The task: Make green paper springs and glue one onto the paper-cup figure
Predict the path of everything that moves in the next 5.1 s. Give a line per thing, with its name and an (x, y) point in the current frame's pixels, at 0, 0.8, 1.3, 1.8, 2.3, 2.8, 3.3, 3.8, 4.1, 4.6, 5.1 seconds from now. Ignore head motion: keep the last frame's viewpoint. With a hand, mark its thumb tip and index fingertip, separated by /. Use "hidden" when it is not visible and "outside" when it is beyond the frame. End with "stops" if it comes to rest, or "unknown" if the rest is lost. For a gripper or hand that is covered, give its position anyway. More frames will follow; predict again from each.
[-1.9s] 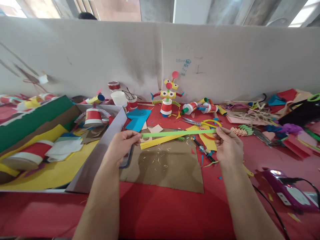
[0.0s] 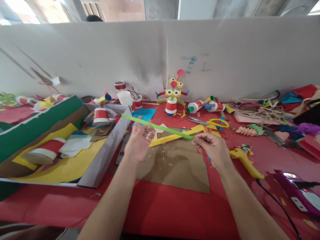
green paper strip: (158, 127) (153, 153) (168, 174) (183, 155) (155, 198) (158, 196) (160, 192) (163, 189) (179, 168) (164, 184) (165, 185)
yellow hot glue gun: (245, 159) (245, 159) (245, 159) (245, 159) (243, 156) (217, 166) (211, 160) (207, 161) (208, 162) (202, 178) (194, 185)
left hand: (144, 125)/(144, 121) (178, 144)/(183, 137) (189, 157)/(189, 149) (181, 158)/(182, 167) (179, 163)/(181, 160) (180, 162)/(181, 161) (179, 164)/(181, 163) (180, 163)/(181, 163) (169, 179)/(173, 173) (157, 197)/(159, 191) (156, 197)/(159, 194)
right hand: (194, 138)/(193, 138) (195, 138)/(193, 134) (193, 141)/(190, 134) (199, 144)/(196, 132) (244, 164)/(248, 157) (216, 171)/(214, 174) (208, 164)/(209, 168) (205, 165)/(209, 173) (204, 165)/(207, 173) (199, 180)/(201, 187) (190, 191)/(199, 204)

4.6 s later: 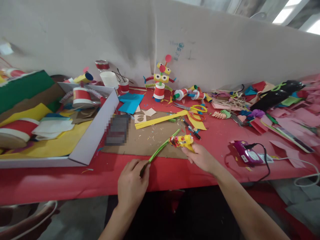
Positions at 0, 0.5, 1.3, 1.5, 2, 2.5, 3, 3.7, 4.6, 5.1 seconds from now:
green paper strip: (154, 155) (155, 156) (176, 118) (184, 108) (179, 115) (172, 107) (183, 114) (166, 133) (159, 140) (168, 126)
yellow hot glue gun: (185, 141) (179, 147) (213, 130) (222, 131) (222, 131) (222, 131) (222, 131) (222, 131) (222, 131) (217, 132)
left hand: (148, 165)/(149, 162) (147, 165)/(149, 164) (161, 131)/(162, 136) (168, 118)/(168, 123) (161, 125)/(161, 129) (154, 119)/(153, 123) (168, 124)/(168, 126) (163, 118)/(162, 120) (169, 129)/(165, 134) (169, 131)/(169, 133)
right hand: (182, 147)/(184, 154) (175, 155)/(182, 164) (202, 128)/(202, 122) (176, 116)/(173, 117) (180, 114)/(181, 118) (210, 103)/(210, 106) (173, 122)/(171, 119) (173, 123)/(169, 116) (209, 121)/(209, 117) (221, 140)/(223, 133)

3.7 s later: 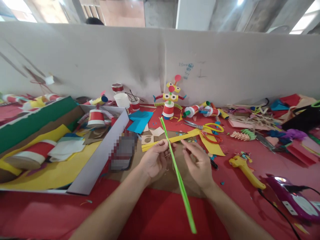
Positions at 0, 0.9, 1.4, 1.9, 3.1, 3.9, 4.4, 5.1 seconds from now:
green paper strip: (175, 163) (167, 170) (178, 152) (145, 172) (149, 170) (175, 149) (182, 145) (178, 147)
yellow hot glue gun: (245, 169) (245, 169) (242, 164) (212, 169) (204, 165) (239, 155) (236, 163) (236, 163)
left hand: (172, 144)/(171, 147) (179, 157)/(175, 162) (179, 159)/(179, 160) (173, 160)/(176, 161) (173, 162)/(177, 159) (172, 152)/(175, 153) (177, 149)/(179, 156) (174, 150)/(173, 160)
right hand: (183, 151)/(179, 142) (229, 147)/(229, 141) (248, 172)/(250, 162) (209, 175)/(211, 184) (201, 171)/(205, 180) (235, 158)/(243, 157) (177, 147)/(174, 149) (212, 134)/(207, 141)

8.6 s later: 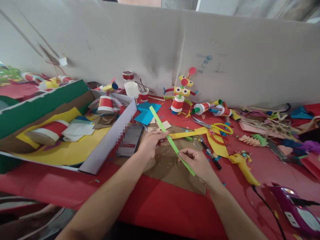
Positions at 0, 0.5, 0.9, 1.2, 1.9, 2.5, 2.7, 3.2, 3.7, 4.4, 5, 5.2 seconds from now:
green paper strip: (171, 141) (178, 156) (176, 160) (179, 139) (182, 133) (179, 132) (178, 133) (178, 132) (177, 134) (172, 134) (170, 137) (170, 137)
left hand: (171, 132)/(168, 135) (177, 140)/(174, 142) (179, 142)/(178, 144) (180, 141)/(181, 140) (182, 140)/(184, 143) (183, 143)/(182, 141) (184, 142)/(184, 141) (180, 138)/(184, 140) (182, 139)/(185, 142) (175, 137)/(179, 137) (165, 127)/(168, 126) (164, 128)/(166, 126)
right hand: (179, 154)/(178, 157) (183, 154)/(177, 146) (182, 156)/(174, 153) (180, 153)/(178, 155) (180, 150)/(179, 155) (180, 152)/(179, 155) (180, 152)/(179, 155) (181, 150)/(181, 155) (181, 151)/(181, 156) (181, 150)/(182, 150) stops

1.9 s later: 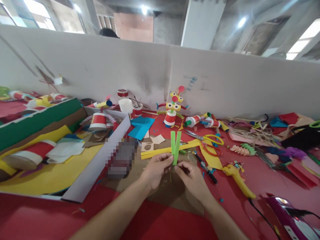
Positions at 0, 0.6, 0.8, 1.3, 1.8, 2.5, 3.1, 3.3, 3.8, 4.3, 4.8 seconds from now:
green paper strip: (175, 147) (173, 147) (172, 148) (172, 147) (171, 149) (166, 149) (165, 153) (164, 152) (177, 165) (170, 154) (161, 164)
left hand: (176, 156)/(179, 158) (177, 158)/(176, 156) (177, 158)/(178, 156) (174, 153)/(178, 155) (175, 155)/(179, 157) (169, 152)/(174, 153) (159, 143)/(161, 142) (158, 143)/(160, 142) (174, 164)/(180, 166) (167, 157)/(171, 158) (165, 151)/(164, 151)
right hand: (175, 166)/(174, 171) (175, 168)/(175, 171) (175, 168)/(174, 171) (176, 166)/(176, 171) (176, 167)/(177, 172) (175, 166)/(177, 165) (175, 166)/(178, 168) (177, 165)/(178, 165) (182, 165)/(178, 165) (203, 144)/(200, 143) (211, 144)/(207, 130)

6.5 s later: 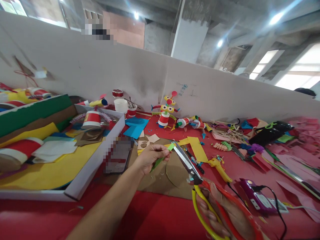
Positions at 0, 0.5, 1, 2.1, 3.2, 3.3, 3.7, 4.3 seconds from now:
green paper strip: (162, 157) (167, 149) (166, 153) (160, 159) (171, 160) (171, 160) (163, 154) (160, 150)
green paper strip: hidden hidden hidden (187, 138) (172, 141) (171, 141) (181, 135) (181, 139)
scissors with yellow and red handles: (198, 180) (217, 150) (189, 135) (193, 137) stops
left hand: (170, 152)/(168, 154) (169, 151)/(168, 155) (163, 153)/(167, 150) (165, 149)/(163, 145) (171, 161)/(174, 162) (171, 160)/(174, 160) (182, 164)/(182, 163) (176, 155)/(176, 156)
right hand: (202, 193)/(190, 186) (212, 155)/(209, 154) (193, 135)/(188, 132) (199, 146)/(201, 146) (177, 158)/(176, 157) (177, 158)/(176, 156) (183, 154)/(183, 152) (177, 157)/(177, 155)

